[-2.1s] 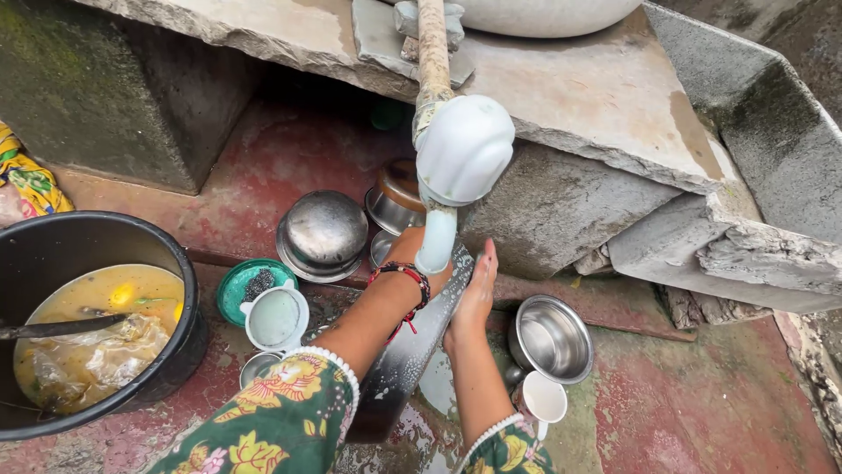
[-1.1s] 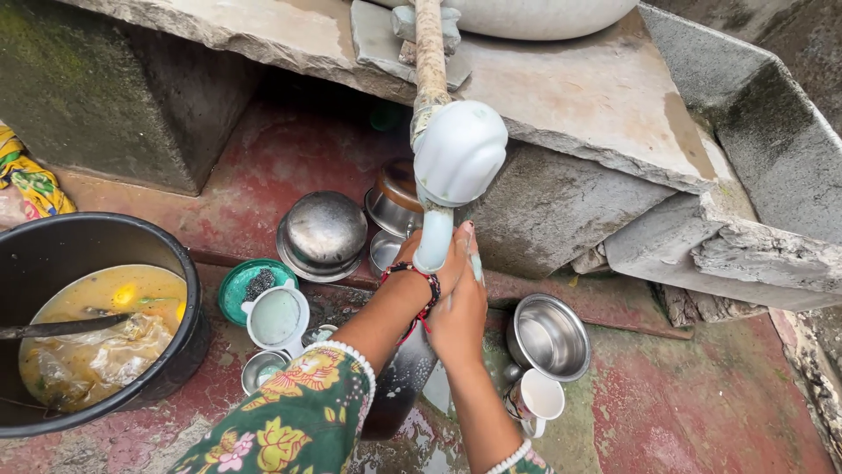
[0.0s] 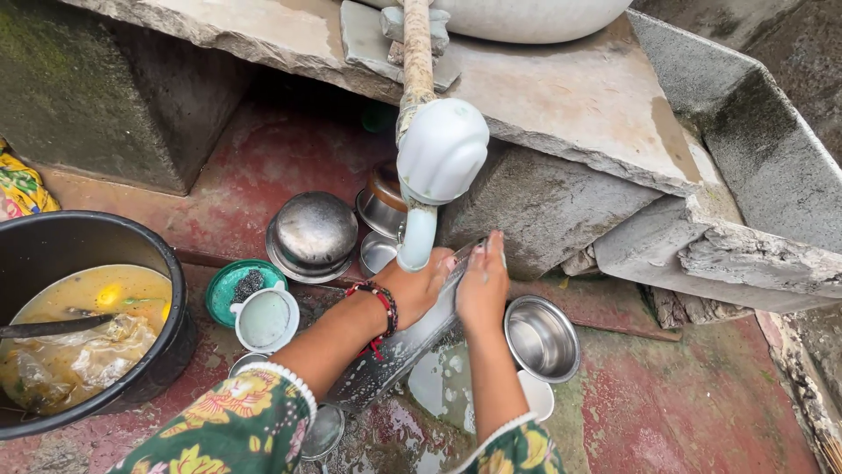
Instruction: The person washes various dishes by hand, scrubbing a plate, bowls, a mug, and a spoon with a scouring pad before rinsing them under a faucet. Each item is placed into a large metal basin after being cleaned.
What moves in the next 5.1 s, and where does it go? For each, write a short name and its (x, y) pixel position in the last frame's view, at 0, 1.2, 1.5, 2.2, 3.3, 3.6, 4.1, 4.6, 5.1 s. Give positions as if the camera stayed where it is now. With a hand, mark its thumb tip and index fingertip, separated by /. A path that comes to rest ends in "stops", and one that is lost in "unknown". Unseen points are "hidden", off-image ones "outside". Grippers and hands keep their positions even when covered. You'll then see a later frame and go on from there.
large round metal basin: (405, 336) (404, 305) (400, 320) (393, 323) (387, 333) (404, 335) (404, 319) stops
green scouring pad: (479, 259) (431, 304) (503, 272) (467, 267) hidden hidden hidden hidden hidden
left hand: (450, 265)/(450, 259) (459, 230)/(430, 260) (433, 275)/(415, 283) (444, 231)/(419, 256) (374, 270)/(351, 278) (445, 282)/(430, 278) (401, 269)/(406, 262) (402, 262)/(407, 255) (402, 255)/(400, 258)
right hand: (481, 249)/(495, 231) (402, 307)/(419, 277) (473, 262)/(500, 228) (437, 264)/(460, 220) (518, 296)/(488, 307) (503, 251)/(484, 280) (493, 287)/(502, 279) (458, 291)/(482, 277) (457, 301)/(475, 293)

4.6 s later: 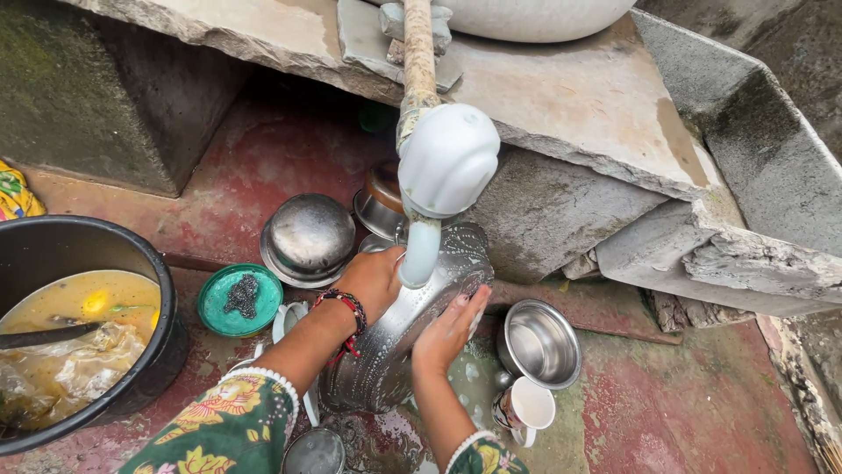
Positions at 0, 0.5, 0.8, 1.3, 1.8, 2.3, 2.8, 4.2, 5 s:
large round metal basin: (401, 323) (402, 322) (399, 320) (407, 325) (421, 312) (418, 344) (351, 366) (398, 382) (397, 402)
green scouring pad: hidden hidden hidden (493, 288) (498, 297) (502, 305) (332, 390) (399, 307) (413, 312)
small steel bowl: (378, 248) (378, 248) (378, 248) (378, 248) (378, 248) (378, 248) (378, 248) (378, 248) (351, 253)
left hand: (403, 267)/(408, 259) (404, 259)/(402, 262) (407, 256)/(400, 264) (411, 276)/(413, 267) (464, 285)/(430, 270) (447, 302)/(426, 293) (316, 278)/(312, 230) (355, 317)/(359, 303) (366, 290)/(366, 278)
right hand: (460, 298)/(485, 284) (459, 308)/(477, 300) (442, 286)/(469, 257) (463, 262)/(490, 238) (533, 260)/(524, 259) (543, 260)/(534, 271) (332, 384)/(329, 365) (397, 324)/(404, 299) (412, 320)/(414, 301)

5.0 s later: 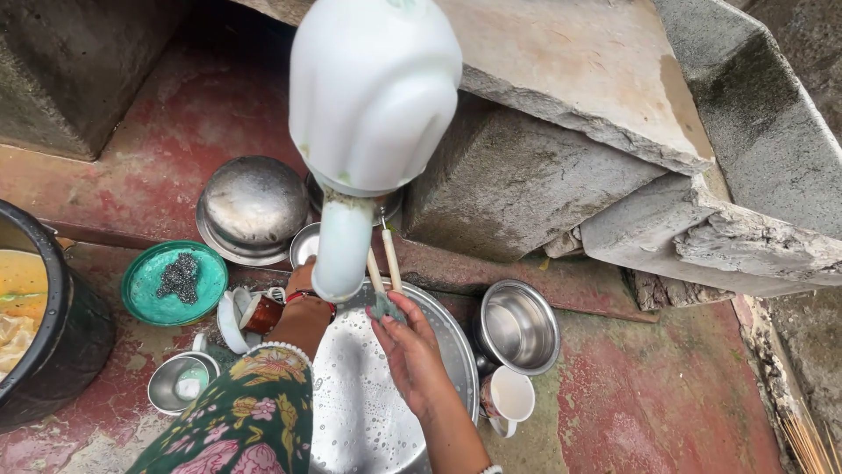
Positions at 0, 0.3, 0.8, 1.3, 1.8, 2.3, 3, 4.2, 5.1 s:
green scouring pad: (388, 308) (402, 311) (429, 305) (429, 295) hidden hidden hidden (365, 327) (454, 313)
small steel bowl: (311, 246) (330, 274) (374, 335) (386, 276) (323, 315) (313, 334) (257, 334) (293, 332) (382, 364)
left hand: (336, 279)/(335, 265) (346, 275)/(340, 267) (396, 280)/(391, 281) (388, 258)/(402, 243) (315, 207)/(341, 234) (366, 287)/(347, 233) (302, 282)/(333, 274) (320, 236)/(357, 265) (393, 289)/(370, 324)
right hand: (387, 319)/(389, 295) (398, 308)/(395, 289) (484, 246)/(448, 278) (381, 307)/(378, 272) (419, 258)/(381, 252) (414, 243)/(363, 232) (314, 308)/(319, 280) (336, 346)/(344, 349) (443, 281)/(432, 301)

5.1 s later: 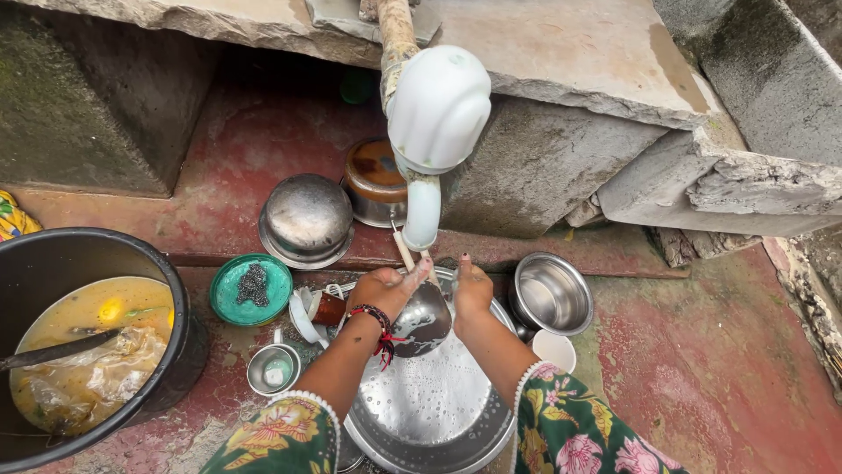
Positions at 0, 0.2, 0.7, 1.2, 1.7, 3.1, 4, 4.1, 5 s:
green scouring pad: (478, 285) (488, 284) (559, 303) (545, 278) (524, 241) hidden hidden (401, 264) (429, 295)
small steel bowl: (420, 319) (437, 324) (408, 313) (405, 338) stops
deep rimmed steel bowl: (553, 295) (553, 295) (556, 285) (543, 278) (469, 256) (418, 262) (358, 231) (352, 245) (378, 270)
left hand: (420, 266)/(404, 299) (449, 321)/(437, 318) (389, 331)/(398, 322) (398, 306)/(404, 297) (393, 268)/(375, 248) (412, 248)/(390, 249) (408, 314)/(384, 283) (401, 301)/(377, 269) (367, 272)/(395, 232)
right hand: (464, 257)/(456, 277) (469, 284)/(485, 275) (523, 312)/(537, 294) (519, 311)/(516, 295) (497, 226)/(490, 242) (448, 256)/(420, 252) (440, 236)/(423, 239) (418, 265)/(401, 260) (419, 327)/(405, 294)

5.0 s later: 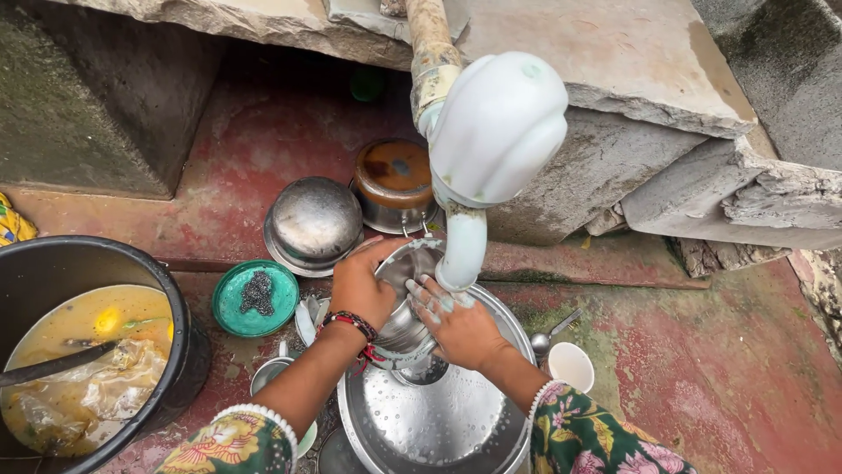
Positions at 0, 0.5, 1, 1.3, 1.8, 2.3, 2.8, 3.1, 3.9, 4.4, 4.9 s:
green scouring pad: (441, 303) (419, 309) (422, 274) (408, 312) (397, 299) (409, 292) (419, 286) (410, 275) (437, 297) (440, 310) (420, 296)
deep rimmed steel bowl: (401, 300) (402, 266) (402, 324) (379, 296) (417, 311) (428, 297) (424, 304) (418, 296) (395, 317) (401, 325) (403, 286)
left hand: (377, 279)/(408, 237) (394, 280)/(340, 249) (362, 321)/(364, 279) (341, 299)/(331, 248) (377, 309)/(379, 258) (389, 306)/(382, 249) (399, 303)/(384, 250) (385, 302)/(373, 243) (362, 304)/(371, 252) (363, 282)/(351, 277) (379, 253)/(370, 275)
right hand: (429, 336)/(416, 302) (408, 333)/(400, 303) (444, 293)/(415, 280) (417, 328)/(398, 311) (417, 285)/(409, 282) (394, 286)/(401, 271) (412, 298)/(420, 284) (397, 306)/(407, 284) (425, 325)/(429, 308) (414, 316)/(433, 313) (387, 318)/(383, 291)

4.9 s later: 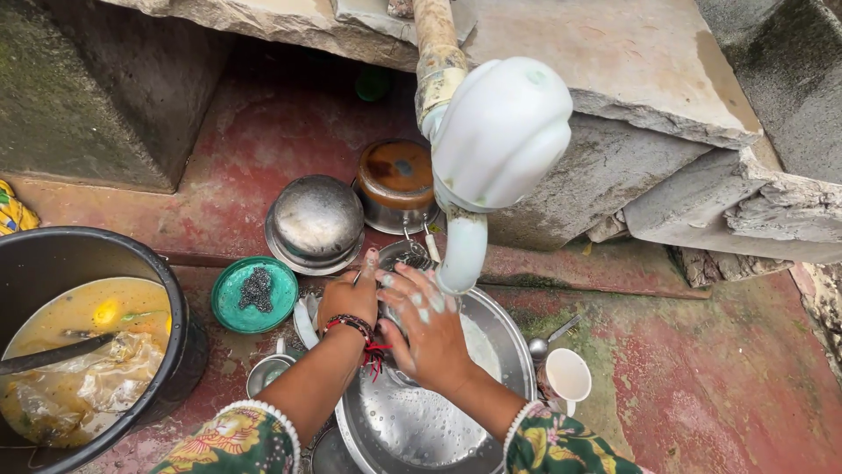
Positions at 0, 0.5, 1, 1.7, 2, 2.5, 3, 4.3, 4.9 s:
green scouring pad: (418, 300) (504, 318) (553, 327) (534, 302) (524, 289) (505, 263) (463, 324) hidden (501, 324)
deep rimmed steel bowl: (401, 290) (442, 335) (453, 340) (468, 349) stops
white mug with red dots and cartoon print: (566, 377) (566, 377) (566, 377) (572, 367) (578, 300) (478, 323) (441, 286) (451, 343) (471, 334)
left hand: (378, 256)/(369, 278) (438, 372)/(430, 326) (438, 397)/(443, 387) (473, 333)/(475, 324) (466, 316)/(466, 309) (478, 284)/(462, 279) (422, 263)/(441, 277) (417, 358)/(465, 314) (441, 353)/(477, 295)
right hand: (384, 322)/(382, 294) (491, 290)/(472, 298) (542, 310)/(536, 324) (558, 349)/(572, 350) (600, 285)/(587, 287) (507, 244)/(485, 262) (423, 338)/(424, 319) (415, 350)/(405, 339) (477, 319)/(470, 304)

